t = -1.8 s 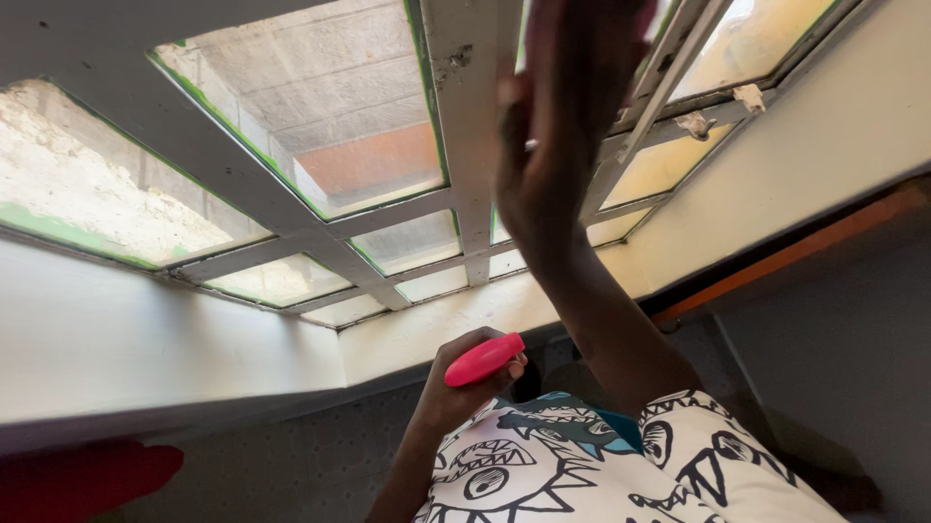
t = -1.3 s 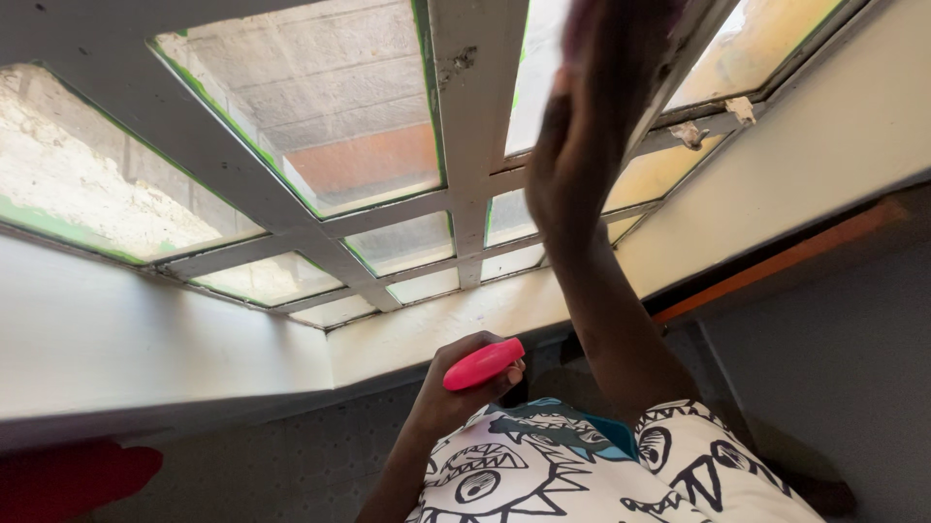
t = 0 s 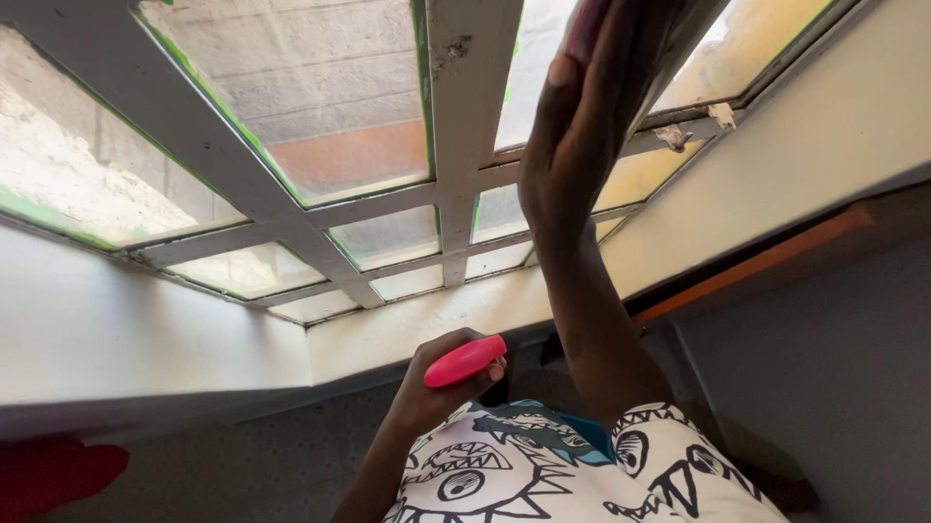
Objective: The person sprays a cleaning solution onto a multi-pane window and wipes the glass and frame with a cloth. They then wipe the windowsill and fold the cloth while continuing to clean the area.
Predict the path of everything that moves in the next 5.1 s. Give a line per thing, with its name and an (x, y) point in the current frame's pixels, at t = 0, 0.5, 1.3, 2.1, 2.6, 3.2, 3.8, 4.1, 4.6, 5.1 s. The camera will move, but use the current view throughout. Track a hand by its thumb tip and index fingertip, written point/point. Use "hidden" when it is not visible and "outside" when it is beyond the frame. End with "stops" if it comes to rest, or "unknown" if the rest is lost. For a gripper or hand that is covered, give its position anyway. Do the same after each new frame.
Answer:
pink spray bottle: (465, 362) (467, 364) (466, 363) (461, 360) (462, 361) (462, 361) (474, 360) (475, 361) (454, 357) (446, 360)
purple-pink cloth: (589, 29) (582, 14) (573, 13) (550, 16) (561, 32) (511, 91) (548, 127) (587, 117) (564, 194) (617, 174)
left hand: (499, 378)/(496, 358) (499, 380)/(494, 362) (499, 383)/(495, 361) (495, 376)/(491, 355) (494, 378)/(490, 357) (498, 376)/(493, 355) (505, 385)/(504, 355) (513, 371)/(509, 349) (487, 364)/(484, 342) (473, 359)/(468, 343)
right hand: (556, 82)/(617, 28) (555, 78)/(609, 16) (535, 101)/(571, 36) (516, 111)/(549, 41) (521, 125)/(553, 58) (490, 152)/(508, 91) (524, 178)/(553, 129) (557, 165)/(606, 118) (524, 233)/(611, 191) (565, 204)/(661, 166)

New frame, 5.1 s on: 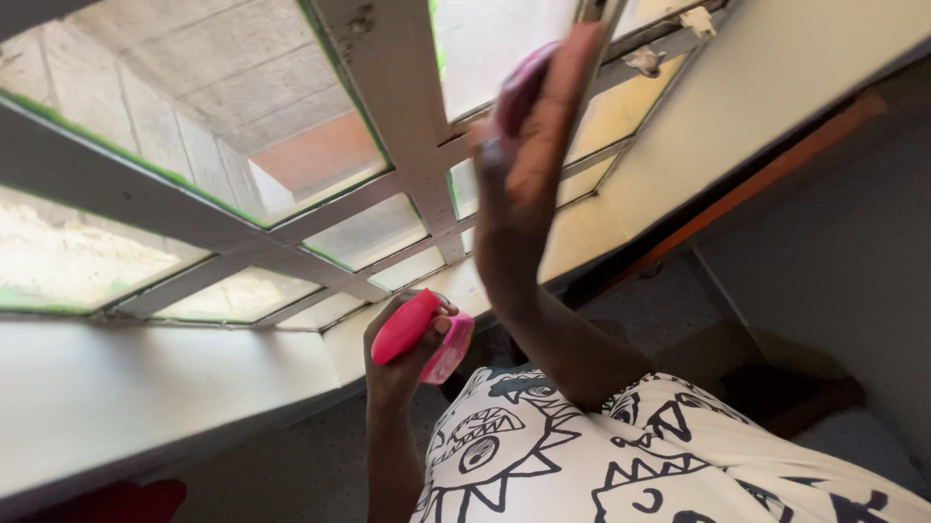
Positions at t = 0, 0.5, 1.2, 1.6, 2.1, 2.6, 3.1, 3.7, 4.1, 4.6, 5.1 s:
pink spray bottle: (417, 333) (414, 336) (422, 334) (425, 333) (433, 333) (427, 333) (426, 333) (426, 328) (433, 328) (440, 322) (447, 330)
purple-pink cloth: (527, 94) (574, 58) (550, 10) outside outside outside outside outside outside outside outside
left hand: (445, 327)/(439, 311) (444, 330)/(438, 316) (453, 332)/(447, 317) (455, 333)/(452, 318) (467, 333)/(463, 319) (460, 331)/(456, 317) (460, 332)/(456, 316) (460, 330)/(456, 316) (471, 332)/(463, 315) (478, 327)/(473, 313) (487, 336)/(481, 318)
right hand: (473, 142)/(579, 74) (516, 75)/(530, 28) (541, 16)/outside outside outside outside outside (484, 8)/outside outside outside outside

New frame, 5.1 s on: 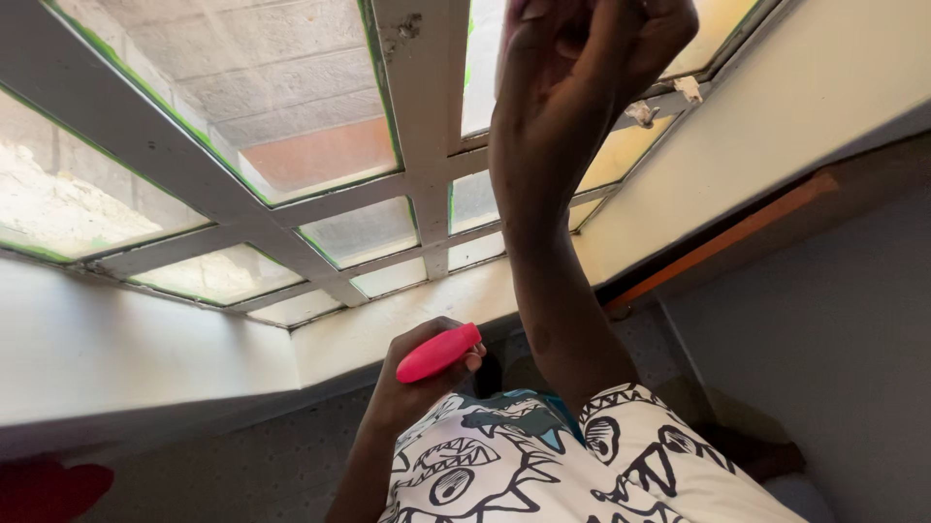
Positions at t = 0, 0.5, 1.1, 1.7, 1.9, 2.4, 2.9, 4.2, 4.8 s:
pink spray bottle: (438, 354) (437, 351) (441, 347) (436, 355) (437, 353) (416, 355) (374, 367) (398, 364) (391, 360)
purple-pink cloth: (553, 29) (496, 38) (528, 36) (449, 85) (437, 87) (481, 105) (421, 91) (394, 129) (412, 77)
left hand: (477, 366)/(473, 347) (478, 364)/(475, 348) (478, 364)/(476, 344) (478, 362)/(474, 346) (475, 360)/(470, 345) (456, 353)/(449, 341) (413, 358)/(406, 350) (440, 366)/(433, 350) (431, 366)/(423, 349)
right hand: (516, 26)/outside (494, 55)/outside (496, 82)/(571, 13) (446, 120)/(477, 54) (442, 118)/(464, 63) (477, 124)/(495, 67) (425, 113)/(440, 64) (365, 141)/(328, 109) (429, 104)/(434, 54)

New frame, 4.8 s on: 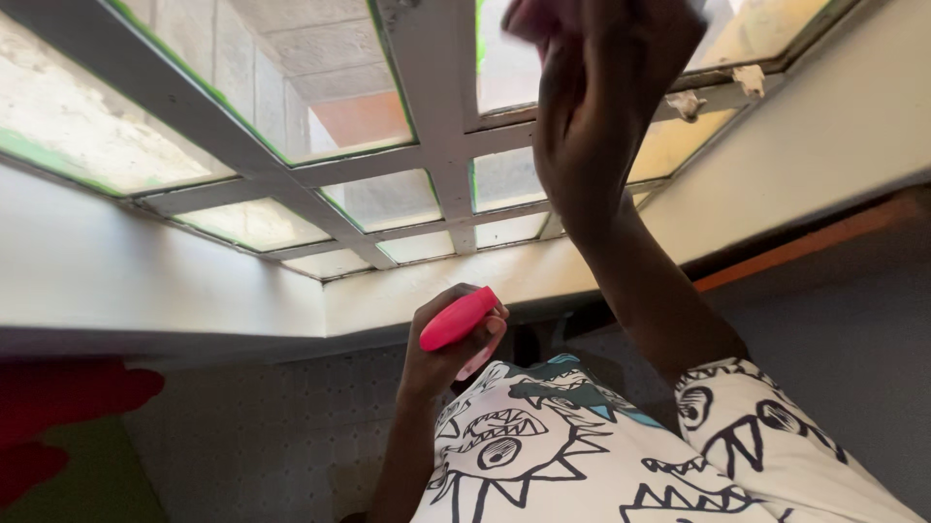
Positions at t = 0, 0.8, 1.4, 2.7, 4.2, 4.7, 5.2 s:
pink spray bottle: (458, 321) (472, 333) (505, 335) (537, 314) (439, 274) (348, 302) (345, 305)
purple-pink cloth: (544, 20) outside (578, 7) (747, 2) hidden hidden hidden
left hand: (500, 332)/(491, 314) (506, 336)/(500, 316) (519, 337)/(514, 319) (535, 330)/(529, 314) (439, 266)/(430, 253) (334, 273)/(325, 273) (337, 284)/(285, 279)
right hand: (553, 54)/outside (590, 26)/outside (576, 48)/outside (752, 17)/outside unknown

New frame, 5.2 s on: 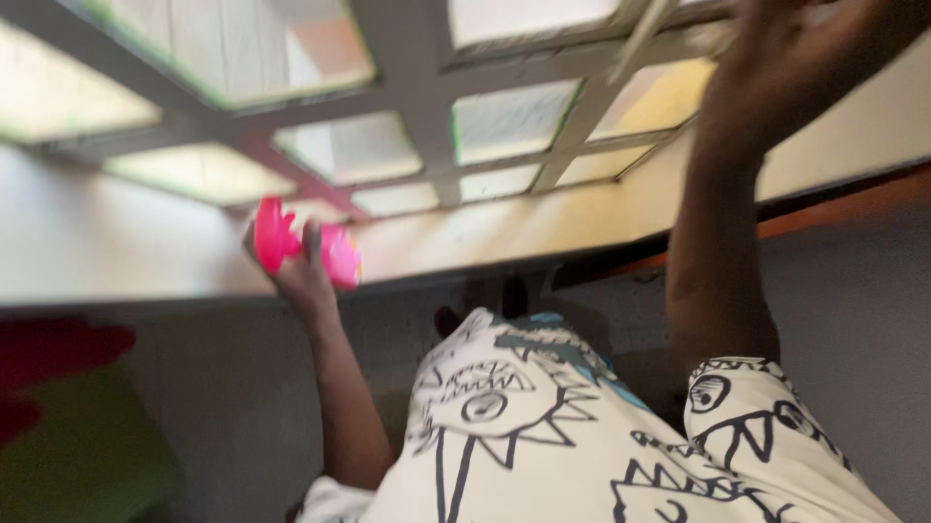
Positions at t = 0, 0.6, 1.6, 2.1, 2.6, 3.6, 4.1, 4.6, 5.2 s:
pink spray bottle: (308, 247) (418, 337) stops
left hand: (313, 224)/(264, 215) (772, 125)/(881, 63) outside outside outside outside outside outside outside
right hand: outside outside (717, 221)/(708, 206) (699, 215)/(688, 204) (783, 213)/(769, 203) (759, 227)/(749, 219) (758, 227)/(745, 218) (782, 226)/(769, 217) (779, 231)/(767, 219)

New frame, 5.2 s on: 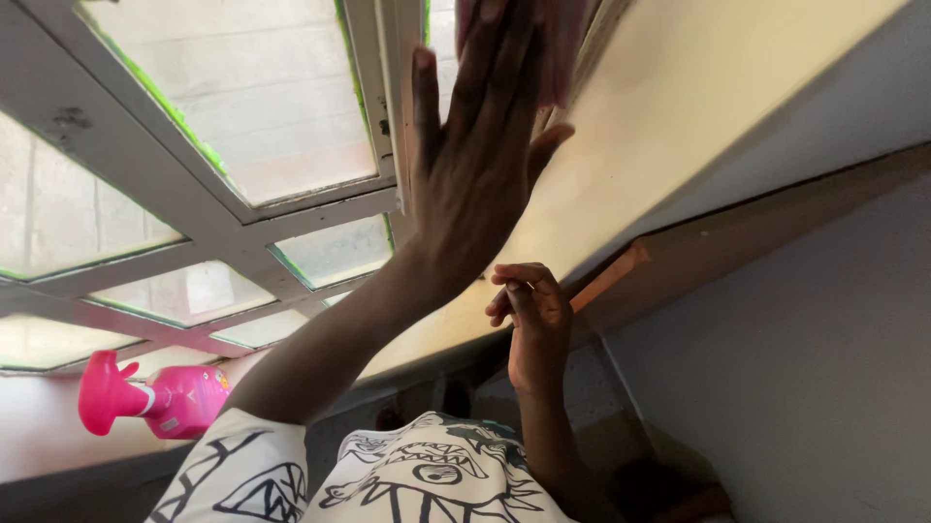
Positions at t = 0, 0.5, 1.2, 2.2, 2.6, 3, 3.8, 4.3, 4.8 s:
purple-pink cloth: (531, 36) (539, 66) (546, 58) (505, 73) (526, 71) (497, 77) (512, 91) (525, 55) (541, 43)
left hand: (565, 141)/(530, 53) (507, 153)/(518, 92) (560, 147)/(538, 74) (549, 169)/(520, 88) (555, 161)/(536, 89) (532, 166)/(508, 98) (531, 168)/(512, 104) (531, 140)/(515, 76) (548, 126)/(515, 52)
right hand: (510, 283)/(499, 275) (512, 280)/(502, 271) (507, 282)/(499, 277) (508, 275)/(497, 273) (505, 273)/(498, 269) (503, 271)/(494, 266) (508, 267)/(499, 261) (507, 265)/(499, 260) (500, 263)/(494, 257)

